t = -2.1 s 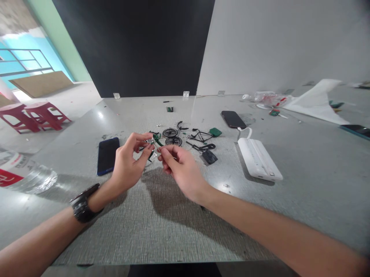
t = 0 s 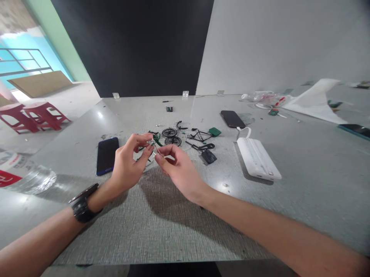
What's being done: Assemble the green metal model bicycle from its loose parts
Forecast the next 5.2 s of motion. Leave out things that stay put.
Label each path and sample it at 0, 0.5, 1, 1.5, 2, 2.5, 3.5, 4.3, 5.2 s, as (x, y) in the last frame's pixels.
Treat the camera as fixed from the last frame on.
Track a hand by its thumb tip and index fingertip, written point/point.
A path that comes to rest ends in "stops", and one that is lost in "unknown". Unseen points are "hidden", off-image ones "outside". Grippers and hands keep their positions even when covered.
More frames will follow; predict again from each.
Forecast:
green model bicycle frame with rear wheel: (151, 147) (152, 147) (152, 147) (151, 147) (151, 147) (152, 147) (150, 163) (153, 172) (153, 173)
small silver screwdriver: (157, 151) (157, 150) (157, 150) (157, 150) (157, 150) (157, 150) hidden (182, 153) (183, 154)
left hand: (151, 147)/(151, 141) (152, 147)/(151, 141) (151, 147)/(152, 143) (151, 148)/(152, 145) (152, 147)/(152, 143) (152, 148)/(152, 145) (156, 146)/(157, 140) (162, 150)/(160, 148) (161, 151)/(157, 152)
right hand: (155, 152)/(159, 154) (159, 149)/(160, 158) (158, 151)/(160, 157) (157, 149)/(158, 159) (156, 152)/(161, 155) (157, 154)/(163, 158) (176, 132)/(171, 139) (168, 151)/(167, 149) (169, 152)/(165, 151)

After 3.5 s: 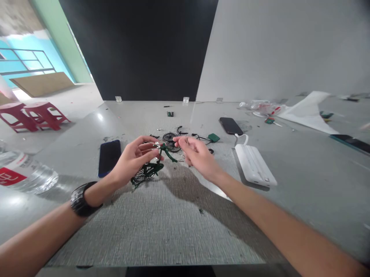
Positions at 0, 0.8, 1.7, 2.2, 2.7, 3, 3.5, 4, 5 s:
green model bicycle frame with rear wheel: (153, 165) (155, 174) (155, 176) (155, 174) (165, 158) (167, 152) (166, 147) (170, 152) (166, 150)
left hand: (159, 149)/(159, 144) (164, 153)/(162, 151) (164, 154)/(159, 155) (164, 153)/(162, 151) (166, 159)/(164, 151) (166, 162)/(163, 153) (165, 158)/(164, 149) (169, 165)/(164, 161) (167, 163)/(158, 157)
right hand: (178, 137)/(173, 144) (170, 154)/(168, 152) (171, 156)/(167, 155) (171, 154)/(167, 151) (182, 142)/(181, 148) (187, 138)/(186, 143) (181, 148)/(181, 139) (175, 159)/(172, 158) (171, 161)/(180, 171)

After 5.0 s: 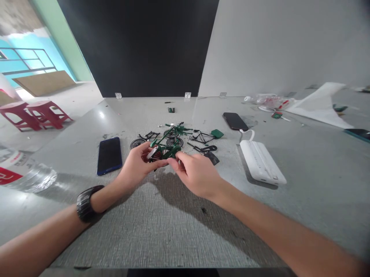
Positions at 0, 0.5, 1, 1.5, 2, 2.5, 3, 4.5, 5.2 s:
green model bicycle frame with rear wheel: (166, 147) (167, 147) (166, 150) (165, 151) (162, 158) (160, 160) (158, 159) stops
left hand: (168, 161)/(158, 155) (170, 162)/(162, 155) (172, 165)/(164, 158) (170, 163)/(163, 153) (156, 143)/(157, 155) (155, 144)/(153, 160) (152, 144)/(150, 159) stops
right hand: (172, 159)/(182, 170) (172, 159)/(179, 158) (176, 153)/(185, 154) (182, 146)/(189, 160) (179, 151)/(187, 163) (166, 166)/(175, 170) (167, 166)/(173, 165) (168, 165)/(174, 165) (163, 173)/(168, 169)

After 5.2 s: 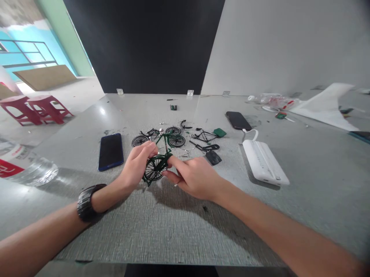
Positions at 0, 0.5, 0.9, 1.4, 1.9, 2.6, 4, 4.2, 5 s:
green model bicycle frame with rear wheel: (159, 158) (153, 152) (158, 159) (163, 163) (163, 163) (164, 164) (168, 149) (168, 149) (156, 139)
small silver screwdriver: (177, 184) (192, 150) hidden hidden hidden hidden hidden hidden hidden
left hand: (155, 141)/(151, 157) (151, 139)/(151, 152) (159, 144)/(159, 152) (164, 149)/(165, 156) (165, 151)/(165, 157) (163, 150)/(164, 146) (170, 158)/(163, 145) (170, 158)/(161, 143) (167, 158)/(169, 143)
right hand: (165, 171)/(170, 167) (191, 145)/(188, 147) (186, 145)/(182, 145) (179, 150)/(180, 157) (179, 148)/(178, 153) (179, 150)/(179, 153) (191, 136)/(186, 136) (190, 137)/(186, 136) (184, 142)/(184, 140)

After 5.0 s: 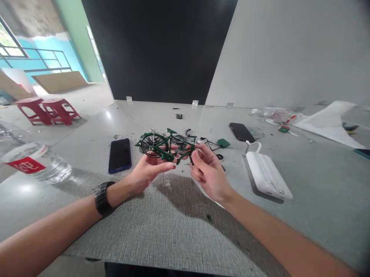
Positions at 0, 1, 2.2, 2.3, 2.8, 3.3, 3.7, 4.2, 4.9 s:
green model bicycle frame with rear wheel: (165, 148) (146, 140) (138, 134) (139, 134) (147, 138) (158, 151) (168, 148) (173, 144) (160, 166)
silver model handlebar: hidden (159, 161) (159, 161) (158, 160) (175, 164) (175, 164) (175, 165) (175, 165) hidden
left hand: (176, 166)/(176, 151) (163, 145)/(160, 146) (157, 137)/(155, 137) (157, 138)/(155, 137) (164, 145)/(162, 145) (176, 164)/(175, 159) (158, 144)/(157, 131) (157, 139)/(155, 143) (155, 135)/(159, 149)
right hand: (191, 152)/(190, 150) (201, 141)/(200, 135) (168, 172)/(160, 163) (169, 171)/(162, 163) (181, 166)/(176, 163) (177, 160)/(177, 161) (186, 152)/(188, 157) (191, 148)/(192, 155) (177, 171)/(180, 170)

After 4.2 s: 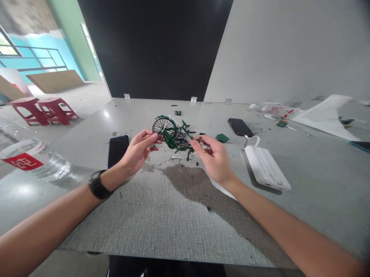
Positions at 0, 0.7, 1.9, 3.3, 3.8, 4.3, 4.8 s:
green model bicycle frame with rear wheel: (173, 137) (161, 160) (168, 164) stops
small silver screwdriver: (193, 153) (193, 153) (193, 153) (193, 153) (193, 155) (196, 147) (207, 138)
silver model handlebar: (175, 158) hidden (188, 139) (165, 150) (166, 152) (164, 148) (163, 147)
left hand: (157, 132)/(154, 137) (154, 129)/(159, 144) (170, 151)/(162, 140) (169, 151)/(177, 144) (171, 152)/(180, 147) (168, 150)/(177, 142) (169, 147)/(173, 144)
right hand: (191, 141)/(193, 148) (178, 164)/(180, 164) (194, 138)/(192, 139) (194, 151)/(194, 154) (193, 155)/(196, 159) (196, 148)/(199, 152) (198, 135)/(192, 134)

